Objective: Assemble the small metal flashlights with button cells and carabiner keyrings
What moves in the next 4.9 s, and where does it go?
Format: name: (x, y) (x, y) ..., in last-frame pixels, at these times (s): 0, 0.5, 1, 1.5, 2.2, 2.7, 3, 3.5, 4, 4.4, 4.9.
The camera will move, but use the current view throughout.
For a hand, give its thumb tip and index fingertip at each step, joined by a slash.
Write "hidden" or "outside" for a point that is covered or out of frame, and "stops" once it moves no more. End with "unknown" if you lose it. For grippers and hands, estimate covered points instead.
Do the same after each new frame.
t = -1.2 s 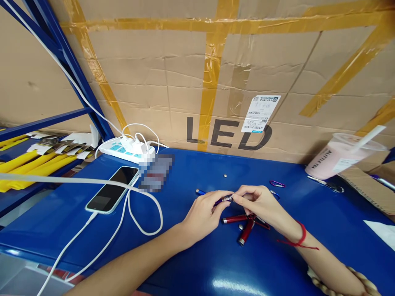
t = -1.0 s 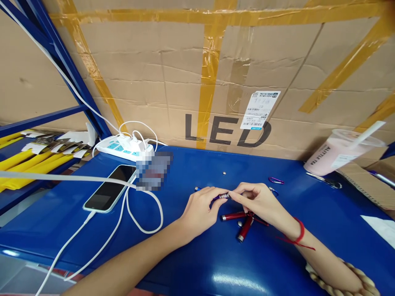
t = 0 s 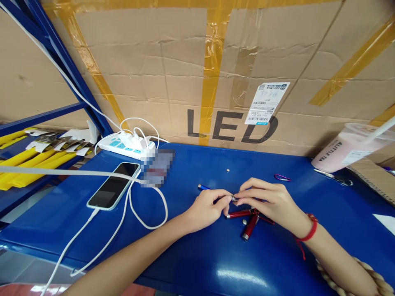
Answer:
purple metal mini flashlight: (227, 198) (228, 202) (227, 203) (227, 203) (227, 197) (223, 190) (224, 192) (227, 195) (228, 200) (227, 196) (226, 192)
left hand: (229, 196)/(231, 213) (234, 203)/(235, 210) (234, 205)/(232, 209) (233, 205)/(232, 208) (232, 199)/(235, 198) (225, 189)/(231, 196) (226, 192)/(231, 198) (229, 195)/(230, 206) (228, 201)/(235, 201) (228, 198)/(237, 190) (226, 195)/(233, 196)
right hand: (241, 198)/(234, 200) (235, 199)/(239, 205) (235, 200)/(240, 207) (234, 200)/(239, 207) (234, 196)/(239, 201) (236, 196)/(231, 189) (239, 194)/(231, 192) (239, 192)/(235, 194) (236, 197)/(237, 200) (232, 195)/(237, 199) (236, 194)/(235, 188)

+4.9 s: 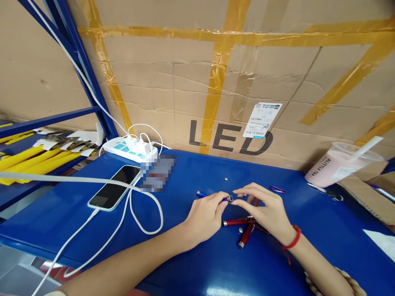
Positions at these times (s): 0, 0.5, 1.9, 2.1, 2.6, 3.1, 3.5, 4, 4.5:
purple metal mini flashlight: (225, 199) (227, 204) (226, 199) (226, 201) (226, 206) (224, 209) (224, 209) (229, 207) (228, 205)
left hand: (224, 201)/(231, 203) (225, 205)/(231, 208) (225, 202)/(231, 197) (227, 203)/(232, 203) (227, 206)/(231, 209) (226, 211)/(227, 213) (225, 209)/(227, 213) (230, 209)/(234, 209) (231, 206)/(236, 206)
right hand: (234, 201)/(233, 195) (236, 203)/(234, 206) (233, 202)/(231, 197) (236, 203)/(232, 200) (235, 205)/(233, 206) (229, 209)/(231, 212) (229, 208)/(232, 213) (234, 208)/(239, 212) (235, 204)/(237, 213)

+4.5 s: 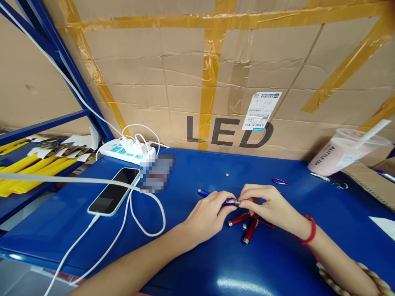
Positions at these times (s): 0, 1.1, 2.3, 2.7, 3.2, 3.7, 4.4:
purple metal mini flashlight: (230, 202) (229, 200) (224, 195) (235, 208) (240, 211) (239, 207) (236, 209)
left hand: (232, 203)/(237, 203) (229, 201)/(239, 194) (224, 195)/(232, 197) (235, 209)/(241, 208) (240, 212)/(249, 211) (235, 205)/(242, 211) (235, 208)/(241, 216)
right hand: (236, 202)/(239, 210) (234, 197)/(240, 218) (235, 197)/(229, 197) (239, 209)/(243, 208) (244, 215)/(250, 212) (244, 208)/(247, 207) (238, 207)/(243, 213)

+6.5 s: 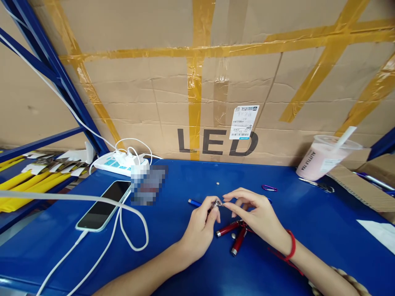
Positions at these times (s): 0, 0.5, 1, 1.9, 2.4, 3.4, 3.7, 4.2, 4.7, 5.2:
purple metal mini flashlight: (214, 205) (216, 211) (216, 222) (220, 222) (219, 217) (216, 210) (217, 212) (219, 219) (216, 215) (216, 214)
left hand: (219, 206)/(223, 208) (224, 208)/(230, 216) (224, 223)/(226, 230) (229, 224)/(226, 224) (231, 214)/(226, 220) (223, 211)/(220, 213) (226, 216)/(224, 213) (223, 218)/(227, 209) (219, 215)/(227, 212) (221, 212)/(230, 207)
right hand: (224, 203)/(222, 200) (224, 208)/(220, 207) (223, 221)/(229, 225) (225, 218)/(232, 219) (226, 211)/(225, 212) (230, 207)/(231, 211) (230, 211)/(231, 215) (225, 217)/(233, 224) (223, 214)/(231, 232) (222, 211)/(232, 230)

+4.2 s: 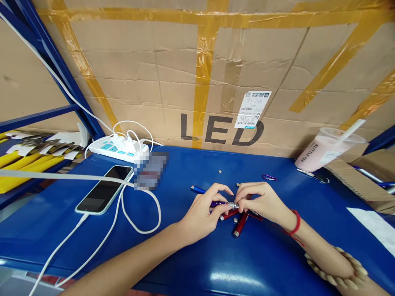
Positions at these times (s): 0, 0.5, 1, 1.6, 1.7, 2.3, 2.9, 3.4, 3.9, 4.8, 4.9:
purple metal mini flashlight: (225, 205) (221, 201) (222, 200) (219, 194) (217, 194) (223, 197) (221, 201) (222, 207) (225, 207) stops
left hand: (229, 204)/(233, 196) (224, 201)/(232, 198) (226, 198)/(235, 194) (225, 194)/(229, 192) (225, 193)/(227, 191) (229, 193)/(233, 191) (220, 181)/(231, 187) (223, 184)/(235, 193) (233, 193)/(242, 202) (235, 192)/(222, 199) (234, 192)/(222, 200)
right hand: (232, 202)/(238, 209) (229, 200)/(235, 216) (230, 197)/(237, 215) (226, 198)/(229, 202) (228, 195)/(228, 191) (234, 195)/(227, 187) (235, 195)/(232, 197) (232, 203)/(235, 204) stops

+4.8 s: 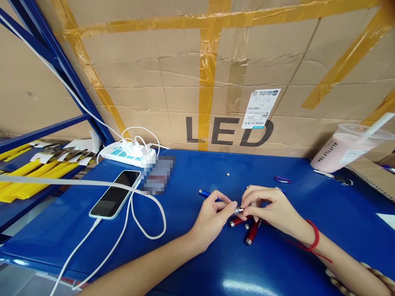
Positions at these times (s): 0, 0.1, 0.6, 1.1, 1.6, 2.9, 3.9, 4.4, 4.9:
purple metal mini flashlight: (235, 210) (236, 210) (239, 212) (232, 215) (233, 209) (223, 195) (233, 205) (230, 201) (233, 201)
left hand: (245, 198)/(231, 205) (244, 198)/(231, 205) (251, 203)/(240, 206) (240, 213)/(239, 218) (231, 209)/(243, 206) (224, 196)/(228, 200) (233, 206)/(238, 207) (231, 202)/(238, 203) (232, 202)/(240, 201)
right hand: (239, 210)/(242, 211) (240, 210)/(242, 211) (242, 211)/(246, 211) (235, 215)/(243, 215) (234, 206)/(243, 214) (238, 201)/(229, 195) (248, 201)/(241, 201) (249, 202)/(239, 200) (250, 202)/(240, 197)

